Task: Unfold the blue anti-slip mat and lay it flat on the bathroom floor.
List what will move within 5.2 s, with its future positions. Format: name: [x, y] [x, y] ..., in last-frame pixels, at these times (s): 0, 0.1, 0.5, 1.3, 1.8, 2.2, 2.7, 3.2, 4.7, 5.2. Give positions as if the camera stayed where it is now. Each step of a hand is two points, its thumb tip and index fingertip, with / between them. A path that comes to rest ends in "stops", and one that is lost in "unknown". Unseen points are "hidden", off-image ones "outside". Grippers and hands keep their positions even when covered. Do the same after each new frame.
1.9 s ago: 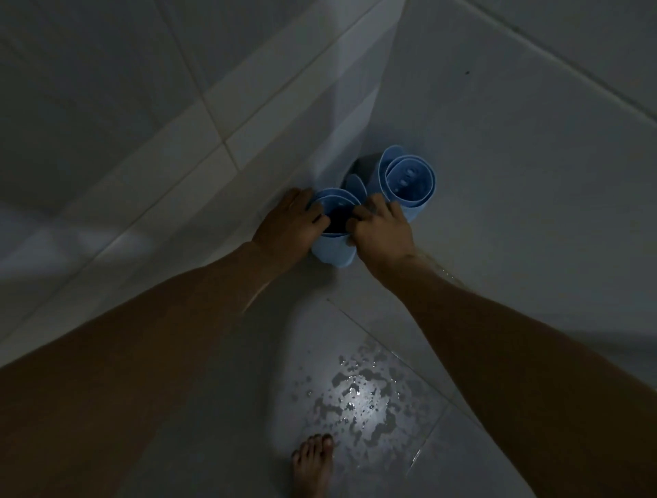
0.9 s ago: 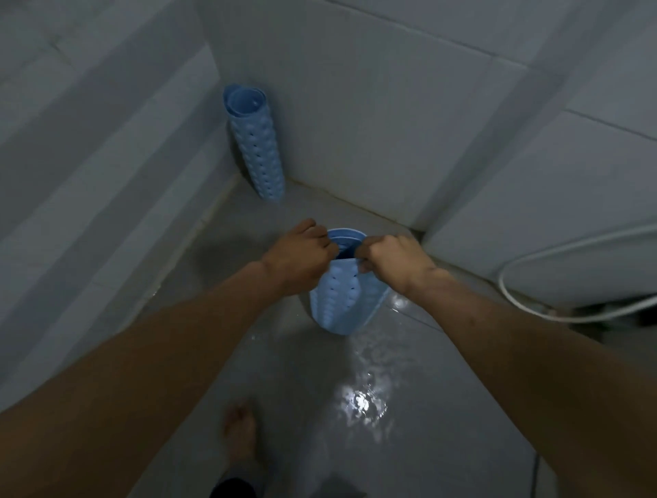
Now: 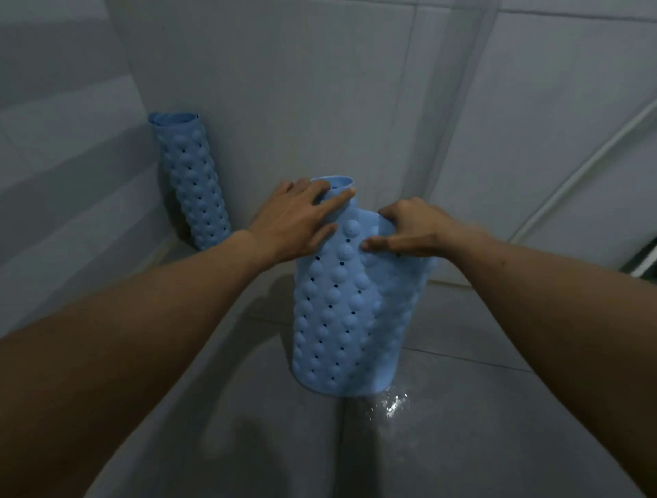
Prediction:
blue anti-slip mat: [349, 298] [352, 307] [383, 300] [367, 298] [363, 418] [338, 400] [353, 398] stops
left hand: [332, 225]/[342, 191] [336, 228]/[337, 200] [307, 234]/[298, 204] [268, 205]/[221, 206] [271, 278]/[228, 264] [275, 289]/[264, 272] [290, 335]/[282, 305] [300, 351]/[288, 324] [293, 331]/[285, 309] [288, 329]/[288, 312]
right hand: [358, 244]/[380, 238] [362, 245]/[386, 235] [365, 213]/[387, 199] [460, 200]/[494, 196] [436, 295]/[475, 294] [432, 324]/[456, 314] [384, 356]/[397, 330] [383, 372]/[396, 348] [310, 333]/[328, 315] [312, 333]/[326, 318]

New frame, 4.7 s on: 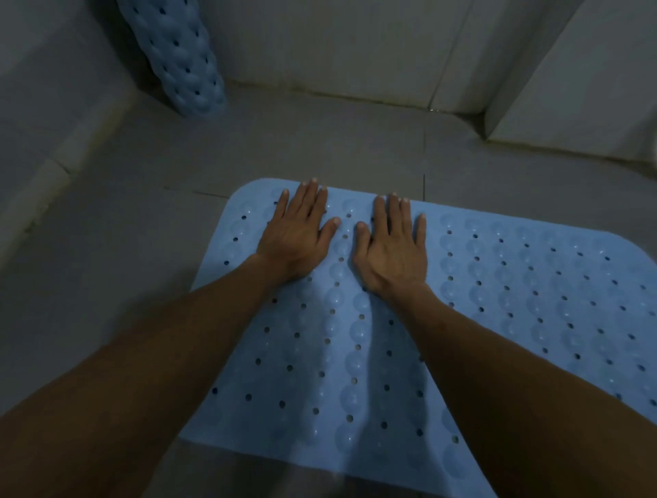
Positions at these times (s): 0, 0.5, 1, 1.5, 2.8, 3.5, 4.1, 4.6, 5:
left hand: [335, 221]/[318, 190] [327, 219]/[323, 195] [330, 221]/[322, 190] [330, 222]/[321, 189] [375, 234]/[358, 197] [533, 257]/[506, 222] [527, 253]/[499, 220] [527, 252]/[504, 214] [527, 254]/[500, 220]
right hand: [362, 224]/[385, 198] [366, 224]/[381, 202] [361, 226]/[383, 196] [358, 225]/[385, 196] [432, 227]/[440, 198] [574, 262]/[585, 231] [577, 263]/[592, 234] stops

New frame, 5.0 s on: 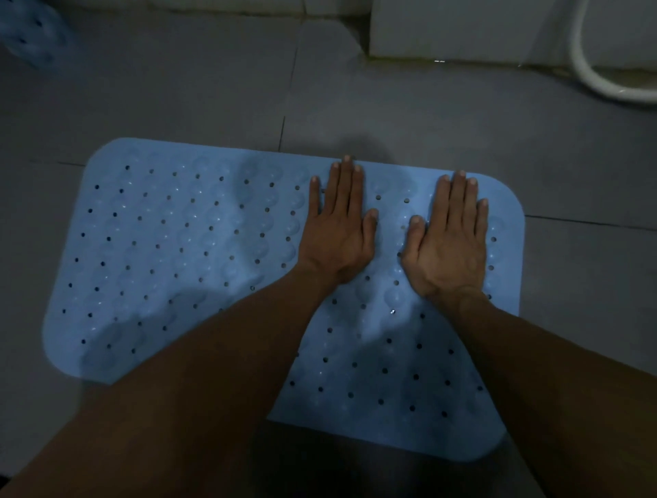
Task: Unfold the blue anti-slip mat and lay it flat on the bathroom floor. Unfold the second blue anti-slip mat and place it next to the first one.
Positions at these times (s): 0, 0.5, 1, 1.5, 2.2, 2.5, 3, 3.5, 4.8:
blue anti-slip mat: [36, 33] [36, 33] [36, 33] [36, 33] [36, 33] [36, 33] [36, 33] [36, 33] outside
left hand: [370, 210]/[352, 171] [366, 216]/[351, 176] [231, 290]/[217, 249] [229, 294]/[215, 251] [232, 296]/[220, 253] [233, 294]/[222, 251] [231, 295]/[223, 254] [234, 299]/[227, 256] outside
right hand: [419, 216]/[453, 179] [415, 218]/[450, 179] [303, 285]/[337, 243] [255, 307]/[282, 266] [262, 297]/[289, 262] [265, 296]/[291, 259] [262, 297]/[289, 262] [257, 300]/[285, 262] unknown

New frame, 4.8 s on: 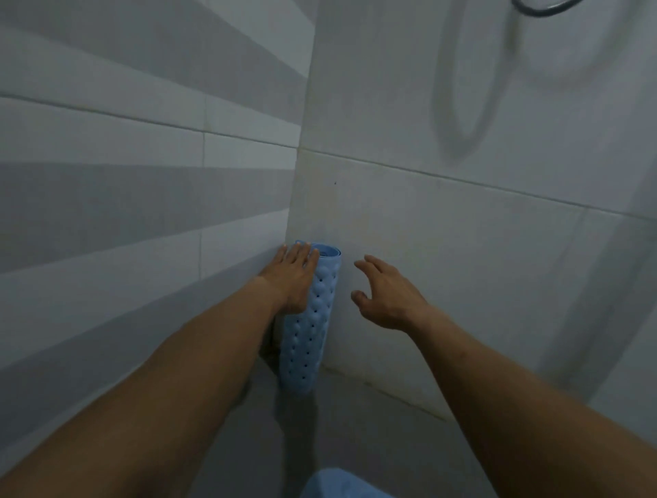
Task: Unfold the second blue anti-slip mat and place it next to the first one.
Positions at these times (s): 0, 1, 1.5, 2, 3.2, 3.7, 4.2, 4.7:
blue anti-slip mat: [308, 318] [349, 348] outside outside outside outside hidden outside
left hand: [305, 288]/[314, 245] [356, 279]/[358, 260] [509, 414]/[497, 376] outside/[502, 476] [297, 494]/[305, 456] unknown
right hand: [352, 292]/[358, 257] [381, 290]/[391, 271] [556, 427]/[561, 379] outside outside unknown

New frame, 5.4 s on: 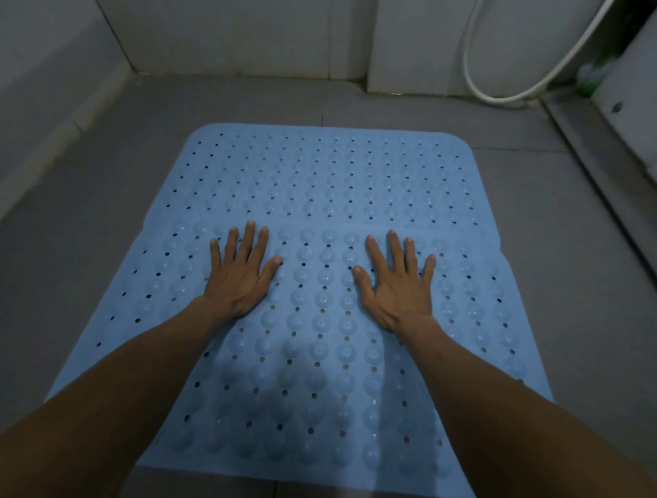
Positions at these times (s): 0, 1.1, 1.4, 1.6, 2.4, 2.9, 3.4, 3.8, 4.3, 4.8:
blue anti-slip mat: [320, 339] [313, 386] [314, 392] [310, 385] [318, 380] [312, 373] stops
left hand: [276, 259]/[262, 228] [271, 298]/[256, 264] [270, 301]/[255, 267] [269, 298]/[255, 264] [266, 299]/[255, 266] [264, 298]/[253, 266] [204, 295]/[192, 261] [207, 291]/[205, 256] [219, 282]/[207, 250] [227, 286]/[213, 256]
right hand: [358, 268]/[375, 237] [363, 308]/[376, 271] [361, 311]/[376, 275] [360, 309]/[375, 272] [360, 310]/[375, 274] [359, 309]/[373, 272] [268, 302]/[288, 267] [251, 289]/[274, 257] [257, 280]/[285, 251] [260, 281]/[289, 253]

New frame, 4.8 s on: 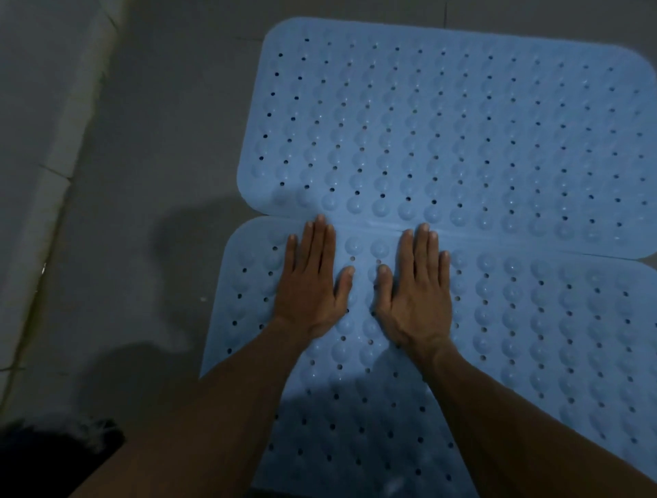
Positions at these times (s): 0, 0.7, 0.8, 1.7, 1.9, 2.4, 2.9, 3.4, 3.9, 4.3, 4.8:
left hand: [346, 269]/[325, 230] [347, 268]/[326, 229] [348, 269]/[326, 229] [544, 284]/[523, 242] [556, 293]/[532, 252] [555, 291]/[536, 251] [550, 289]/[533, 252] [546, 291]/[528, 252] [545, 312]/[531, 271] [426, 367]/[403, 332] [428, 391]/[409, 352]
right hand: [386, 268]/[415, 233] [386, 267]/[417, 233] [387, 267]/[417, 234] [581, 300]/[598, 262] [594, 298]/[614, 262] [591, 297]/[612, 262] [591, 294]/[608, 261] [588, 297]/[607, 262] [585, 296]/[609, 260] [501, 363]/[522, 321] [463, 387]/[485, 346]

